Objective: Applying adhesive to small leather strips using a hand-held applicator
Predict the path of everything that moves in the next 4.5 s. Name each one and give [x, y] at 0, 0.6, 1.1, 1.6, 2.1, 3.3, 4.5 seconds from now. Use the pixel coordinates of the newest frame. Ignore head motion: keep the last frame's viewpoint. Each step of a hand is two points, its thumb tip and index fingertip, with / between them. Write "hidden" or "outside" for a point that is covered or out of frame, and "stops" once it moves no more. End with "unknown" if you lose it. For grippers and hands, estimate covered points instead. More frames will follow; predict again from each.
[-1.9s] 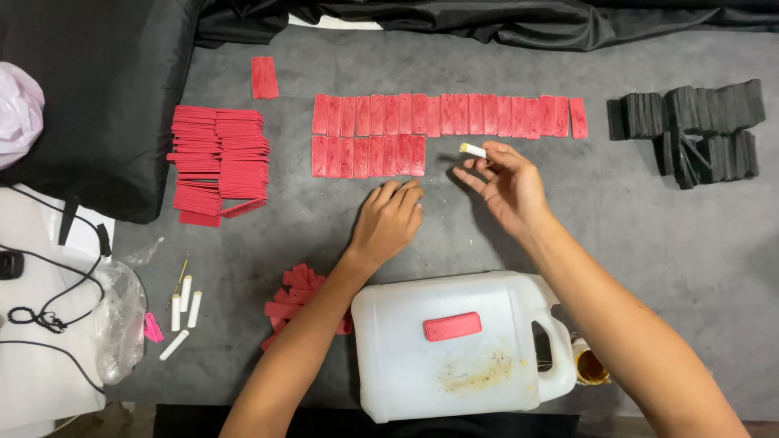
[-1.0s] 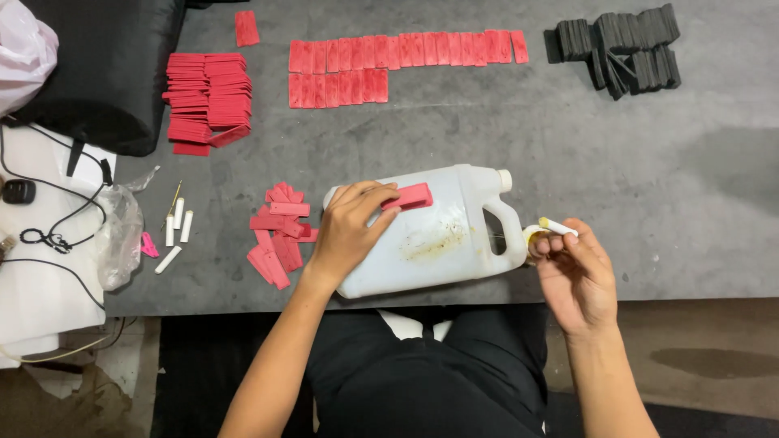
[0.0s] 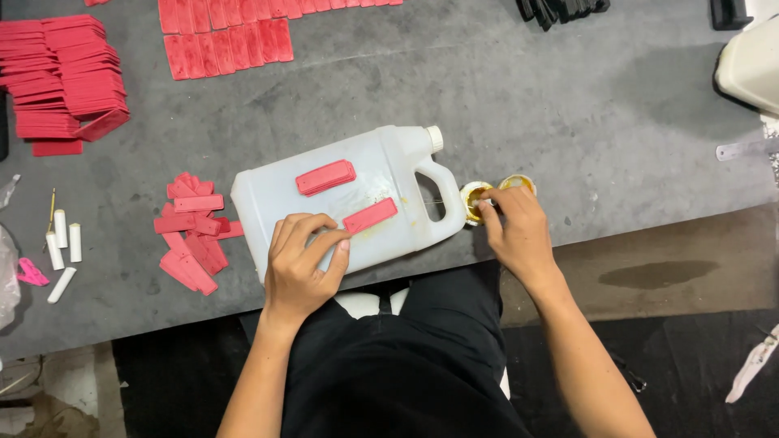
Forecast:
white glue applicator stick: [486, 202] [507, 234] [508, 237] [475, 217] [367, 217] [341, 217] [341, 227]
left hand: [344, 238]/[347, 238] [345, 236]/[349, 225] [343, 234]/[347, 224] [338, 236]/[344, 231] [331, 236]/[334, 233] [277, 236]/[296, 210] [280, 236]/[299, 211]
right hand: [481, 203]/[481, 197] [505, 234]/[506, 228] [508, 235]/[509, 232] [486, 217]/[490, 210] [374, 223]/[370, 219] [347, 218]/[340, 216] [348, 233]/[341, 232]

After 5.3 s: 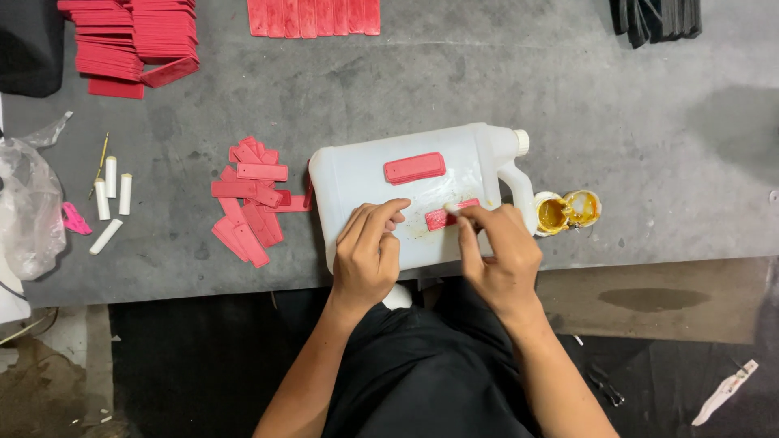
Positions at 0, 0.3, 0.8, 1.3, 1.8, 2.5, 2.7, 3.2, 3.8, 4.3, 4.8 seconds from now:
white glue applicator stick: [456, 211] [461, 208] [490, 210] [492, 213] [459, 229] [468, 225] [484, 223] [457, 243] [541, 225] [530, 109] [451, 40]
red leather strip: [452, 214] [452, 214] [452, 214] [452, 214] [452, 214] [452, 214] [452, 214] [455, 215] [452, 221] [426, 103] [394, 50]
left hand: [378, 227]/[406, 202] [378, 228]/[407, 203] [379, 228]/[408, 203] [378, 228]/[407, 201] [380, 228]/[407, 202] [379, 230]/[408, 204] [383, 229]/[411, 205] [423, 238]/[443, 215] [436, 235]/[450, 209] [407, 88]/[426, 51] [386, 16]/[409, 7]
right hand: [463, 213]/[458, 210] [471, 209]/[467, 208] [497, 215]/[492, 213] [503, 221]/[498, 221] [464, 241]/[457, 242] [475, 233]/[470, 233] [489, 234]/[484, 232] [463, 251]/[460, 252] [553, 230]/[554, 224] [542, 110]/[544, 102] [458, 37]/[453, 29]

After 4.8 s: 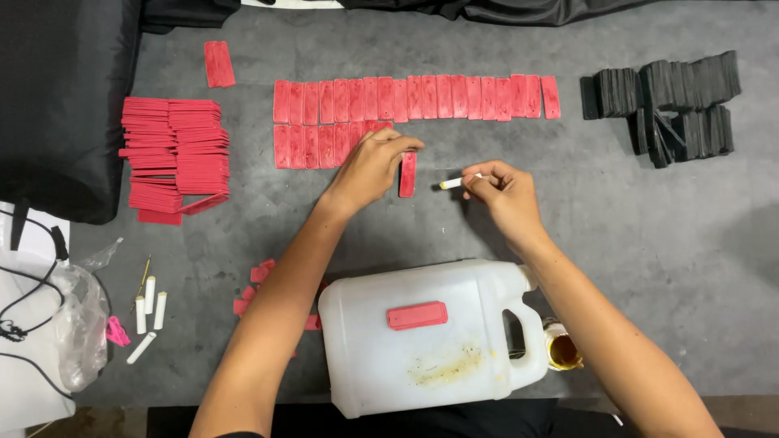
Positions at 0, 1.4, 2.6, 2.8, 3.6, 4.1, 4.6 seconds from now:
white glue applicator stick: [459, 183] [443, 146] [462, 134] [514, 169] [637, 397] [610, 382] [575, 363]
red leather strip: [408, 174] [401, 166] [401, 145] stops
red leather strip: [417, 315] [417, 315] [417, 315] [417, 315] [419, 340] [452, 373] [453, 373]
left hand: [398, 155]/[420, 149] [382, 206]/[398, 190] [383, 199]/[397, 177] [374, 215]/[388, 203] [419, 383]/[418, 378] [456, 422]/[454, 401] [434, 416]/[436, 407]
right hand: [466, 181]/[461, 172] [454, 141]/[448, 139] [479, 132]/[470, 126] [534, 173]/[524, 165] [653, 406]/[653, 407] [617, 385]/[623, 377] [571, 361]/[573, 360]

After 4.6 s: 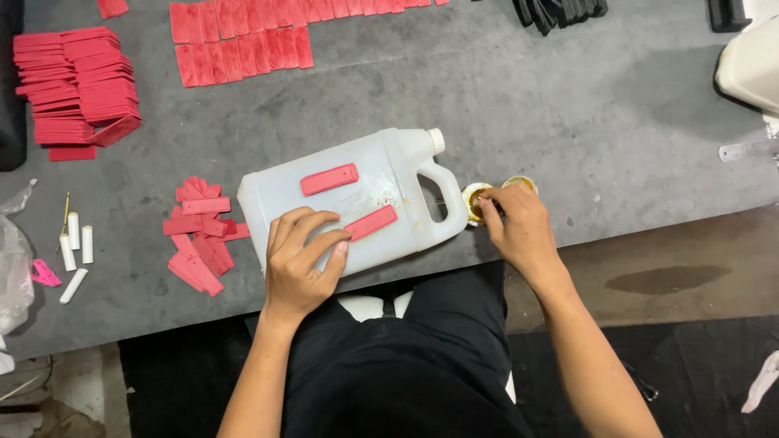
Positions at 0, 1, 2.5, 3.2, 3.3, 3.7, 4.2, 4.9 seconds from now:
white glue applicator stick: [486, 202] [615, 225] [376, 210] [357, 216] [363, 215] [379, 203] [393, 204] [395, 211]
left hand: [343, 239]/[348, 238] [341, 233]/[347, 230] [326, 243]/[332, 234] [324, 242]/[334, 234] [325, 241]/[333, 234] [325, 241]/[335, 234] stops
right hand: [483, 202]/[484, 199] [631, 225]/[639, 227] [386, 211]/[383, 211] [364, 221]/[362, 221] [368, 217]/[366, 217] [387, 206]/[382, 206] [401, 212]/[394, 211] [402, 219]/[394, 221]

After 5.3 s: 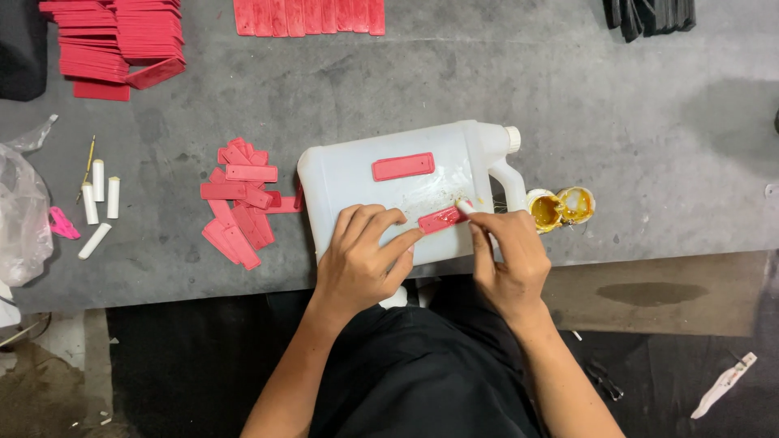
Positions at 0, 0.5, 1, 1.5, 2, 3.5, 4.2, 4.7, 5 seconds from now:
white glue applicator stick: [467, 209] [469, 223] [435, 233] [445, 221] [430, 226] [442, 235] [460, 216] [482, 209] [455, 228]
left hand: [406, 241]/[419, 234] [406, 242]/[417, 236] [395, 238]/[406, 231] stops
right hand: [476, 216]/[468, 215] [476, 233]/[470, 232] [440, 243]/[435, 242] [451, 228]/[446, 225] [439, 228]/[434, 228] [451, 243]/[444, 242] [471, 220]/[466, 218] [495, 214]/[489, 210] [464, 237]/[458, 235]

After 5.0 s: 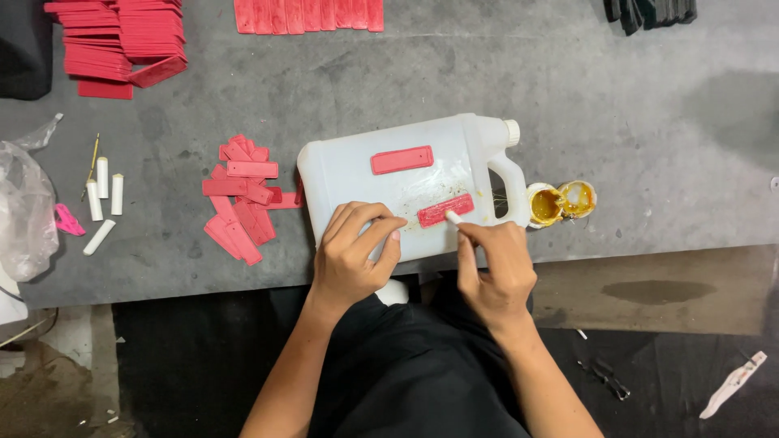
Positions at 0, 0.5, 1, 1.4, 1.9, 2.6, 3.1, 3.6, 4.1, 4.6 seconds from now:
white glue applicator stick: [455, 219] [473, 217] [494, 235] [539, 233] [548, 207] [513, 31] [439, 35] outside outside outside
red leather strip: [446, 211] [446, 211] [447, 212] [449, 217] [457, 217] [414, 31] [405, 19] outside outside outside
left hand: [392, 226]/[404, 224] [395, 228]/[408, 223] [425, 233]/[420, 212] [429, 235]/[431, 223] [428, 211]/[441, 206] outside/[419, 11] outside [393, 58]/[404, 47] [390, 51]/[398, 22] [390, 49]/[394, 19]
right hand: [465, 228]/[458, 226] [478, 229]/[473, 227] [503, 246]/[503, 244] [546, 238]/[546, 237] [560, 212]/[560, 208] [521, 32]/[523, 23] [455, 27]/[447, 24] outside outside outside

